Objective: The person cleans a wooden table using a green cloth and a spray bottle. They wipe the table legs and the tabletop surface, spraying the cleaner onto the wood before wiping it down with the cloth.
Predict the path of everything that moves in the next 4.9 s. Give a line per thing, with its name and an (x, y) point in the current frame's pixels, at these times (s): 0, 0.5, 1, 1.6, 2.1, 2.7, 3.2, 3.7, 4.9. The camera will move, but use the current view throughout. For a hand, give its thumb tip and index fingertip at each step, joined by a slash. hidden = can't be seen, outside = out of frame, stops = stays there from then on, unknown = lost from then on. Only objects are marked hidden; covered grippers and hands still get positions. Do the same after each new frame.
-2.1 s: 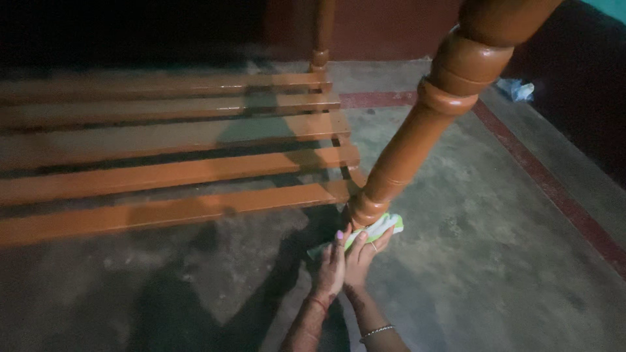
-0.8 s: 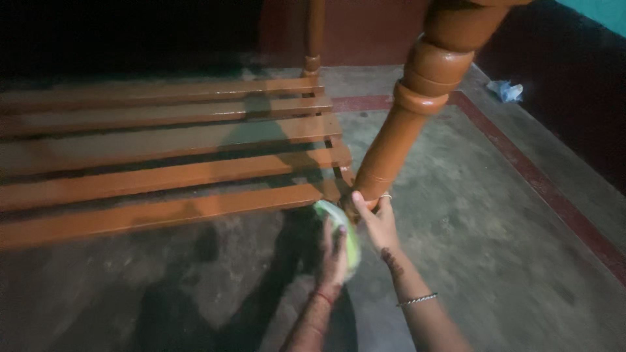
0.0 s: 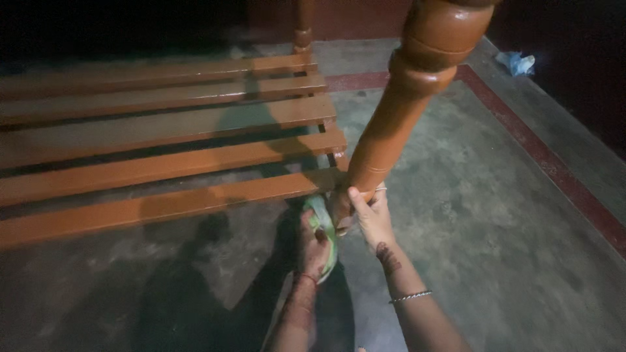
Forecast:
green and white cloth: (326, 233) (333, 249) (343, 244) (354, 261) (369, 230) (356, 256) (352, 263) (355, 261) (333, 264)
left hand: (319, 227)/(312, 205) (335, 229)/(324, 211) (346, 244)/(331, 225) (355, 249)/(347, 229) (369, 249)/(364, 233) (338, 243)/(339, 218) (341, 239)/(339, 213) (337, 239)/(343, 220) (336, 250)/(322, 233)
right hand: (352, 190)/(362, 174) (353, 193)/(363, 177) (350, 186)/(362, 169) (355, 228)/(376, 216) (374, 232)/(375, 223) (358, 232)/(352, 217) (356, 243)/(357, 224) (352, 233)/(357, 229) (345, 245)/(331, 240)

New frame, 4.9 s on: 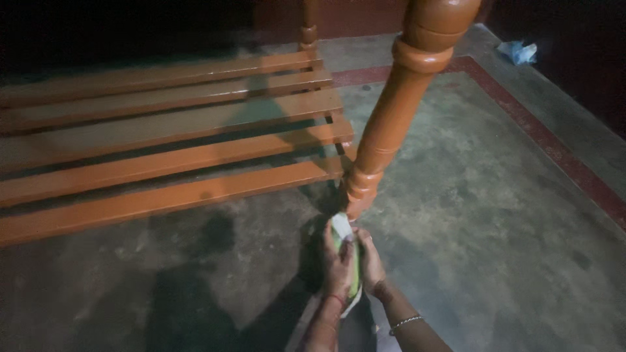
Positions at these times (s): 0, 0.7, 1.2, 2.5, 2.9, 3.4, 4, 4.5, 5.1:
green and white cloth: (347, 252) (344, 238) (353, 247) (337, 232) (375, 188) (507, 15) outside hidden hidden
left hand: (350, 239)/(335, 223) (346, 226)/(339, 201) (358, 239)/(347, 218) (382, 209)/(393, 192) (438, 199)/(456, 170) outside unknown
right hand: (359, 234)/(345, 230) (348, 199)/(362, 192) (349, 198)/(368, 194) (392, 178)/(404, 170) (471, 133)/(468, 148) outside outside unknown

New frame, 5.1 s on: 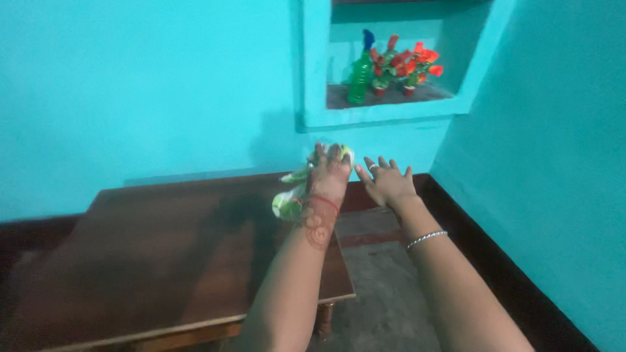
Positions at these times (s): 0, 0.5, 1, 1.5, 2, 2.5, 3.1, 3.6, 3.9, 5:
green and white cloth: (308, 181) (263, 145) (252, 113) (285, 91) (294, 76) (308, 77) (337, 77) (334, 68) (336, 61) (327, 55)
left hand: (341, 169)/(346, 155) (296, 130)/(298, 115) (282, 95)/(285, 94) (311, 71)/(312, 70) (317, 62)/(319, 58) (326, 65)/(328, 57) (354, 57)/(345, 52) (352, 52)/(344, 47) (352, 46)/(345, 43) (337, 43)/(335, 41)
right hand: (358, 169)/(368, 157) (324, 126)/(332, 118) (317, 95)/(323, 90) (335, 74)/(335, 69) (339, 61)/(337, 54) (347, 60)/(343, 51) (373, 63)/(366, 57) (364, 61)/(359, 55) (366, 60)/(360, 56) (355, 52)/(349, 48)

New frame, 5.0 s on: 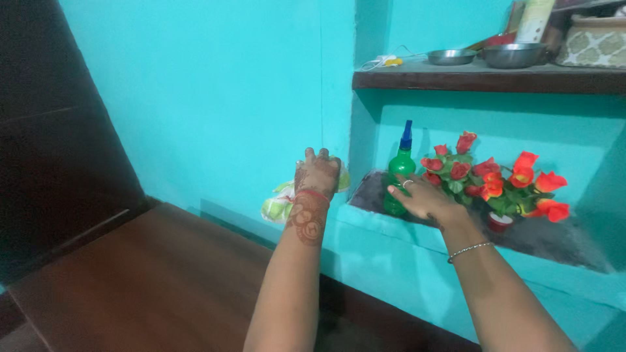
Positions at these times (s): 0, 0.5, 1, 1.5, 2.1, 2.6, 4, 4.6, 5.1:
green and white cloth: (298, 193) (324, 184) (324, 184) (310, 190) (294, 228) (251, 266) outside outside outside
green spray bottle with blue nozzle: (400, 173) (400, 173) (400, 173) (401, 172) (385, 181) (371, 191) (291, 269) (284, 340) outside
left hand: (329, 175)/(335, 168) (351, 164)/(355, 159) (348, 162)/(350, 155) (338, 165)/(338, 159) (313, 204)/(311, 188) (275, 236)/(268, 224) (179, 315)/(178, 304) outside outside
right hand: (392, 190)/(401, 174) (395, 167)/(398, 155) (404, 164)/(404, 152) (396, 152)/(403, 143) (371, 150)/(387, 135) (358, 162)/(362, 148) (264, 240)/(260, 233) (255, 319)/(248, 311) outside/(239, 345)

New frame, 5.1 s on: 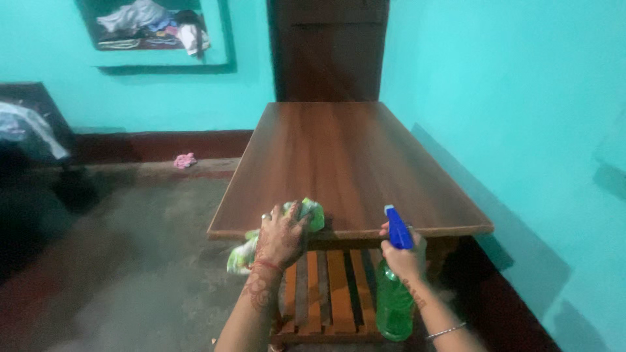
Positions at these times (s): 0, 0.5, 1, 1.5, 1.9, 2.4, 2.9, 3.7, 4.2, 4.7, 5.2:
green and white cloth: (274, 233) (257, 259) (205, 284) (202, 283) (210, 280) (246, 276) (287, 278) (315, 278) (330, 278) (340, 277) (338, 280)
green spray bottle with blue nozzle: (395, 286) (360, 300) (304, 308) (307, 299) (318, 296) (348, 298) (383, 297) (432, 298) (462, 303) (490, 310) (478, 312)
left hand: (298, 231)/(310, 216) (269, 266)/(280, 247) (218, 266)/(225, 231) (217, 265)/(227, 229) (224, 264)/(230, 228) (262, 261)/(271, 230) (307, 263)/(316, 237) (332, 265)/(345, 239) (348, 263)/(356, 233) (356, 262)/(365, 236) (352, 271)/(360, 242)
right hand: (385, 240)/(384, 227) (347, 259)/(341, 243) (283, 267)/(276, 255) (281, 259)/(275, 253) (298, 253)/(294, 247) (333, 257)/(329, 249) (371, 255)/(368, 245) (422, 252)/(420, 244) (457, 252)/(456, 243) (484, 255)/(484, 249) (468, 260)/(468, 254)

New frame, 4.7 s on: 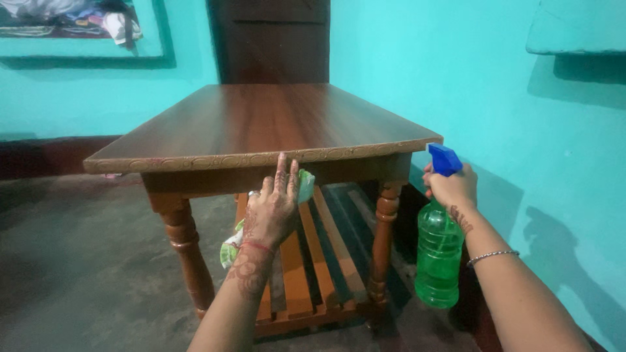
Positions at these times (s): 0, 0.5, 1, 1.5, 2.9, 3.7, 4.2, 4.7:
green and white cloth: (265, 215) (265, 223) (269, 244) (280, 276) (297, 326) (293, 324) (268, 333) (239, 342)
green spray bottle with blue nozzle: (440, 238) (429, 247) (418, 265) (410, 289) outside outside outside outside
left hand: (285, 197)/(292, 161) (282, 211)/(289, 173) (288, 238)/(295, 199) (294, 270)/(302, 233) (311, 322)/(312, 290) (297, 315)/(307, 290) (278, 321)/(289, 298) (254, 329)/(263, 307)
right hand: (426, 177)/(426, 172) (412, 191)/(411, 185) (401, 212)/(398, 207) (393, 238)/(390, 232) (398, 307)/(393, 296) (368, 314)/(365, 310) (346, 325)/(342, 320) (319, 331)/(316, 326)

